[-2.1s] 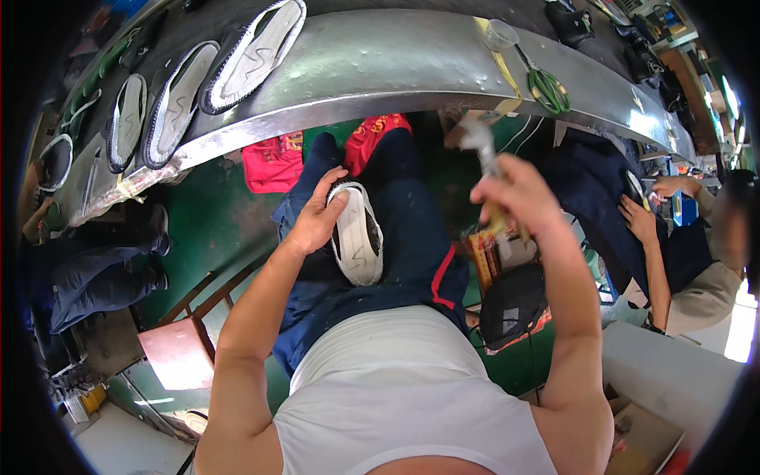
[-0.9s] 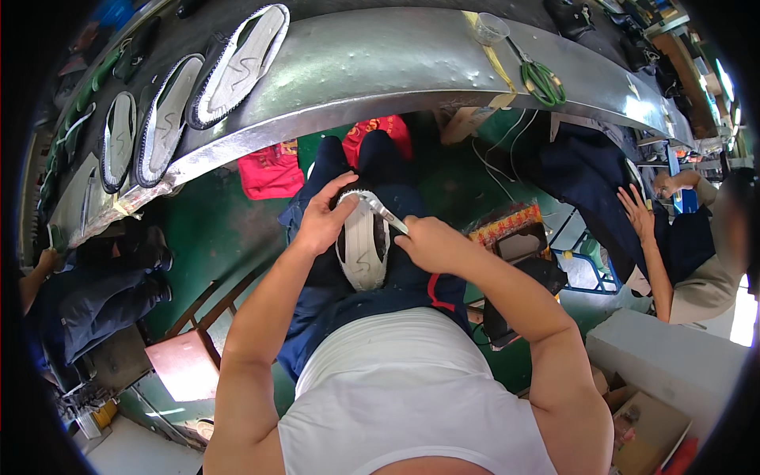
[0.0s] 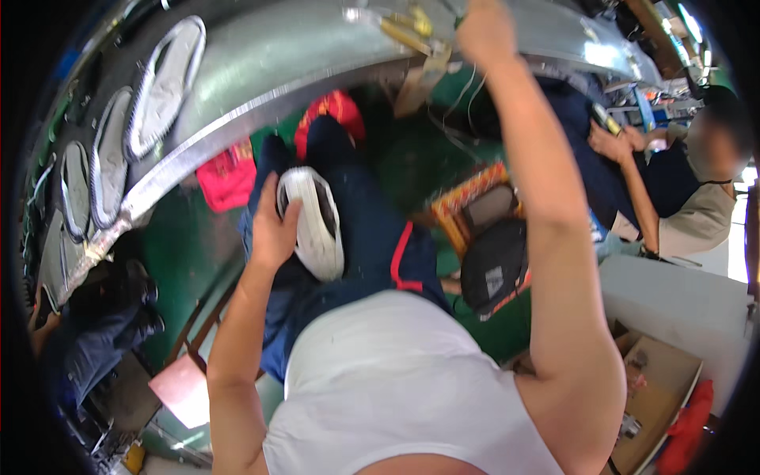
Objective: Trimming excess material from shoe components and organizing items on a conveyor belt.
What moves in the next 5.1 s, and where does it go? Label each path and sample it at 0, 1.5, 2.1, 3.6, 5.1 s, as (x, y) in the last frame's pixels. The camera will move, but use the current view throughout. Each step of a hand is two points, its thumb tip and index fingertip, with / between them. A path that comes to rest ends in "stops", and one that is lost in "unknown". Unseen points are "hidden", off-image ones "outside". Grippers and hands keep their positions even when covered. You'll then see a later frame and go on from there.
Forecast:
green-handled scissors: (457, 17) (437, 290) (433, 284) (432, 274) (492, 234)
red fabric strip: (399, 255) (419, 250) (418, 248) (418, 239) (355, 165)
left hand: (293, 201)/(271, 172) (426, 243)/(419, 245) (429, 239)/(422, 239) (428, 229)/(420, 230) (328, 172)/(318, 176)
right hand: (457, 17)/(467, 11) (438, 314)/(458, 288) (429, 305)/(453, 284) (428, 301)/(452, 272) (475, 239)/(491, 216)

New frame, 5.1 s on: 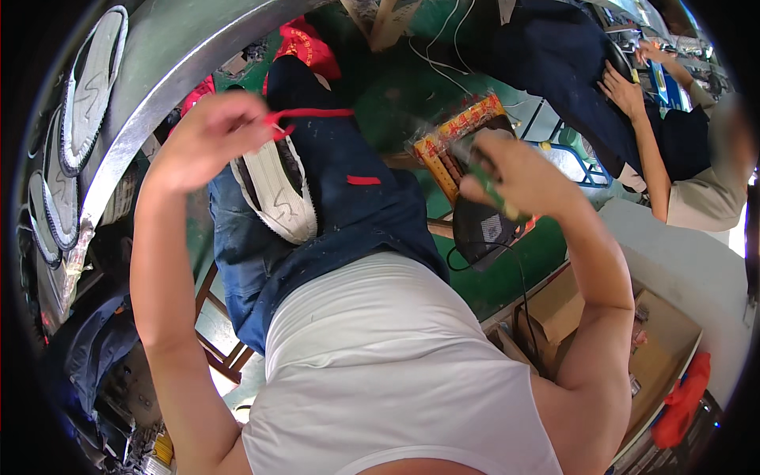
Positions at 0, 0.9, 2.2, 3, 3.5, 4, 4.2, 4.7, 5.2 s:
black ankle boot with white insole: (275, 184) (275, 184) (292, 180) (277, 180) (273, 187) (281, 184) (275, 180) (184, 231) (293, 177)
yellow-handled lasting pliers: hidden outside (331, 184) (312, 190) (322, 155) (296, 169) (312, 166) (387, 147) (371, 155)
green-handled scissors: (487, 180) outside stops
red fabric strip: (297, 115) (165, 287) stops
left hand: (269, 130)/(259, 135) (166, 320)/(150, 331) (319, 213)/(270, 171) (257, 185)/(265, 176) (294, 193)/(274, 161) (295, 204)/(263, 190) (309, 210)/(263, 177) (244, 172)/(200, 126) (299, 178)/(282, 158)
right hand: (466, 188)/(484, 157) outside (369, 192)/(355, 171) (341, 208)/(338, 190) (343, 174)/(363, 167) (300, 181)/(325, 178) (321, 178)/(345, 182) (384, 174)/(379, 163) (379, 174)/(384, 176)

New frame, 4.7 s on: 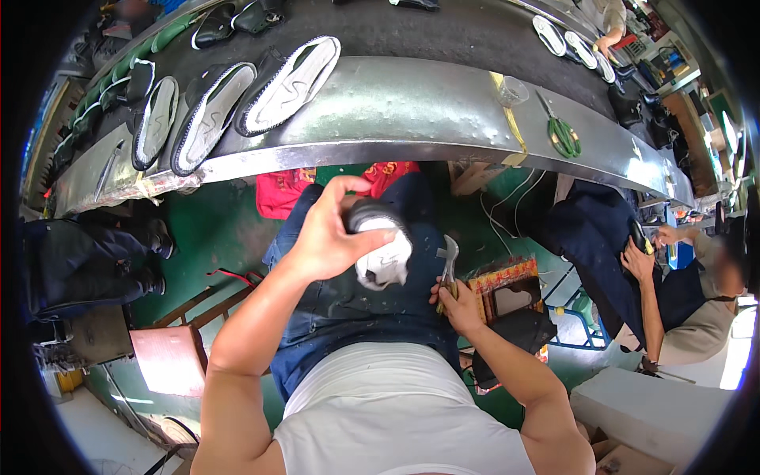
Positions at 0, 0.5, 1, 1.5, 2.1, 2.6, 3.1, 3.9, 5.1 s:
black ankle boot with white insole: (379, 243) (396, 261) (394, 262) (404, 260) (398, 255) (405, 256) (402, 255) stops
yellow-handled lasting pliers: (449, 271) (444, 270) (412, 265) (422, 265) (420, 269) (431, 259) (425, 265) (416, 239) (413, 293)
left hand: (389, 237)/(368, 188) (385, 264)/(376, 244) (378, 261)/(377, 254) (388, 270)/(388, 268) (389, 268)/(377, 243) (402, 262)/(381, 224) (397, 258)/(396, 222) (398, 256)/(375, 219) (388, 296)/(369, 245)
right hand: (440, 289)/(437, 281) (445, 285)/(446, 289) (422, 287)/(422, 280) (447, 285)/(452, 275) (436, 272)/(439, 262) (445, 269)/(451, 244) (418, 278)/(423, 290) (423, 246)/(431, 257) (423, 306)/(439, 305)

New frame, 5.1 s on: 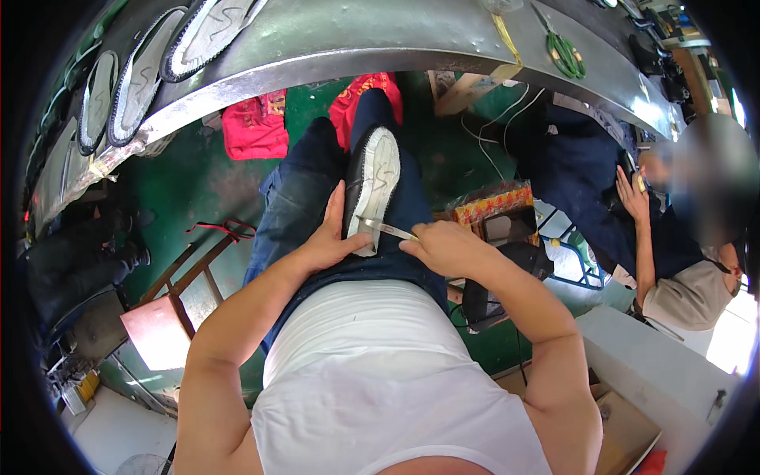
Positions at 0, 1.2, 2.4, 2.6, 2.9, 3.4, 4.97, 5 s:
black ankle boot with white insole: (373, 190) (374, 186) (333, 65) (331, 34) outside (335, 168) (352, 186) (352, 184)
yellow-handled lasting pliers: (392, 230) (390, 215) (421, 208) (419, 205) (416, 206) (446, 92) (451, 16) (451, 16)
left hand: (364, 235)/(339, 179) (368, 220)/(341, 176) (278, 62)/(352, 55) (277, 35)/(346, 27) outside (275, 164)/(323, 146) (330, 155)/(356, 160) (328, 157)/(356, 160)
right hand: (403, 245)/(422, 243) (399, 225)/(415, 226) (423, 218)/(423, 234) (423, 217)/(425, 234) (420, 225)/(428, 232) (448, 119)/(468, 114) (341, 235)/(370, 149) (340, 244)/(368, 148)

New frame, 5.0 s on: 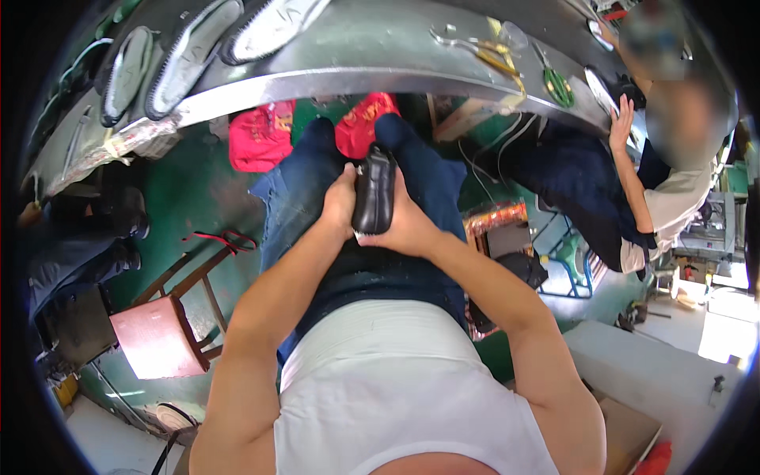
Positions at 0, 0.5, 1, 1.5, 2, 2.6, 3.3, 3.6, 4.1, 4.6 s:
black ankle boot with white insole: (374, 191) (442, 112) outside outside stops
yellow-handled lasting pliers: (481, 52) (481, 52) (481, 52) (481, 52) (481, 52) (481, 52) (481, 52) (454, 56) (441, 166) (424, 202)
black ankle boot with white insole: (273, 26) (273, 26) (273, 26) (273, 26) (273, 26) (273, 26) (273, 26) (268, 33) (258, 54) (358, 206)
pair of black boots with white insoles: outside outside outside outside outside outside (82, 103) (84, 110) stops
left hand: (349, 166)/(376, 171) (421, 133)/(418, 77) (268, 24)/(274, 6) outside outside outside (85, 127)/(62, 115) outside (248, 10)/(252, 2) (357, 203)/(350, 138)
right hand: (363, 245)/(391, 158) (471, 148)/(450, 104) outside (444, 86)/(457, 49) (444, 84)/(454, 48) (445, 79)/(456, 46) (454, 72)/(475, 47) (460, 93)/(468, 56) (428, 196)/(424, 190) (423, 233)/(417, 229)

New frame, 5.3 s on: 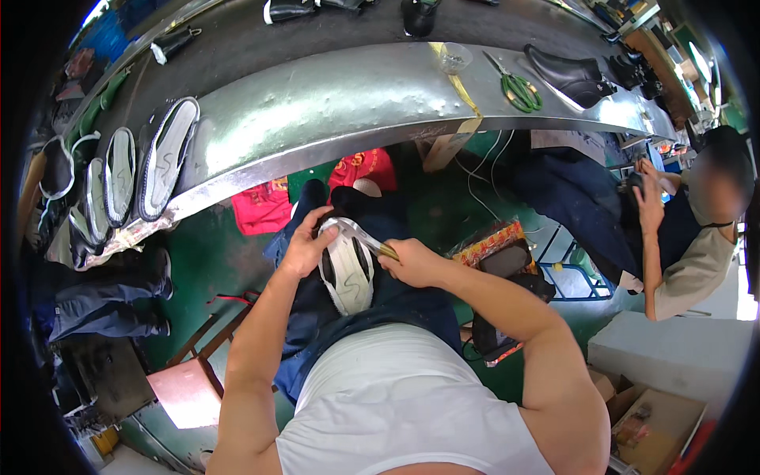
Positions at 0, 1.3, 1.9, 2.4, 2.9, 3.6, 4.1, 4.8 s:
yellow-handled lasting pliers: (370, 241) (395, 235) (388, 253) (387, 289) (369, 278) (376, 262) (390, 259) (369, 256)
black ankle boot with white insole: (347, 264) (354, 267) (359, 262) (370, 257) (362, 261) (366, 251) (369, 260) (370, 264)
left hand: (336, 229)/(334, 209) (346, 281)/(332, 238) (339, 288)/(338, 251) (370, 295)/(336, 259) (337, 270)/(356, 256) (343, 264)/(333, 251) (360, 277)/(349, 250) (357, 287)/(335, 262)
right hand: (380, 260)/(387, 260) (394, 262)/(389, 250) (376, 279)/(376, 265) (411, 298)/(406, 281) (398, 289)/(404, 276) (396, 264)/(395, 249) (410, 274)/(417, 268) (386, 266)/(400, 271)

